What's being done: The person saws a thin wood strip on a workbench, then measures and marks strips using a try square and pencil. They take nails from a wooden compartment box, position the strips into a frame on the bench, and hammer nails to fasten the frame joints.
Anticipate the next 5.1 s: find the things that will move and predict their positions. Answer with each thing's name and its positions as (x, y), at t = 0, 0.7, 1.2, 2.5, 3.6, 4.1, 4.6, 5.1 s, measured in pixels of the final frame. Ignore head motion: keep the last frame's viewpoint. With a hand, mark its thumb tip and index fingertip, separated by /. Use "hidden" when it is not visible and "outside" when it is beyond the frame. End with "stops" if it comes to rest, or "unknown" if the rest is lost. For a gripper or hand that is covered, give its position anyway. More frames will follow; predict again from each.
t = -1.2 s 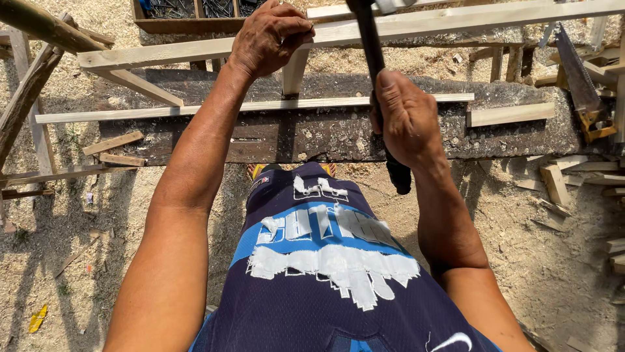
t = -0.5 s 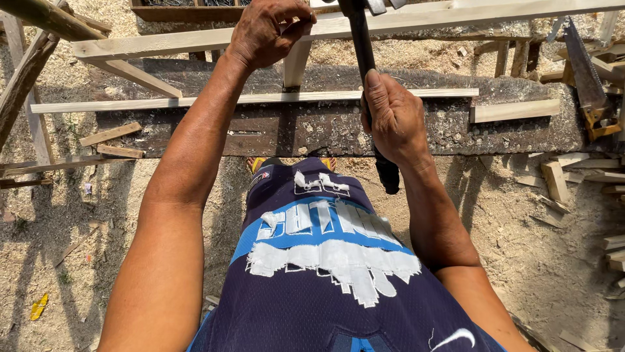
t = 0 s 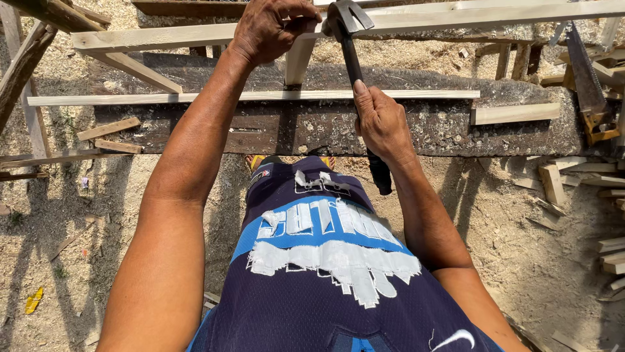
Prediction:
black-handled claw hammer: (355, 78) (376, 63) (361, 67) (360, 63) (351, 71) stops
left hand: (313, 24)/(317, 20) (310, 17)/(311, 17) (308, 15)/(309, 16) (301, 29)/(303, 17) (300, 44)/(296, 23) (303, 42)/(299, 23) (296, 37)/(290, 27) (297, 39)/(292, 26)
right hand: (359, 84)/(359, 116) (384, 75)/(374, 106) (369, 75)/(365, 105) (365, 71)/(362, 106) (354, 76)/(356, 109) stops

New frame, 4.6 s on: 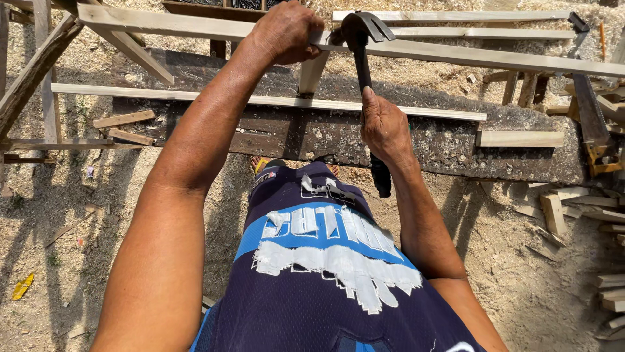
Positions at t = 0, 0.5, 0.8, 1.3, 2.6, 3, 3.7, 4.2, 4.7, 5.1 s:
black-handled claw hammer: (365, 85) (365, 88) (365, 89) (375, 85) (364, 82) (443, 74) (389, 70) (369, 69) outside outside
right hand: (368, 91)/(366, 123) (368, 95)/(367, 126) (368, 96)/(367, 127) (377, 95)/(371, 124) (365, 86)/(367, 113) (410, 98)/(398, 108) (393, 92)/(385, 110) (368, 78)/(368, 106) outside outside

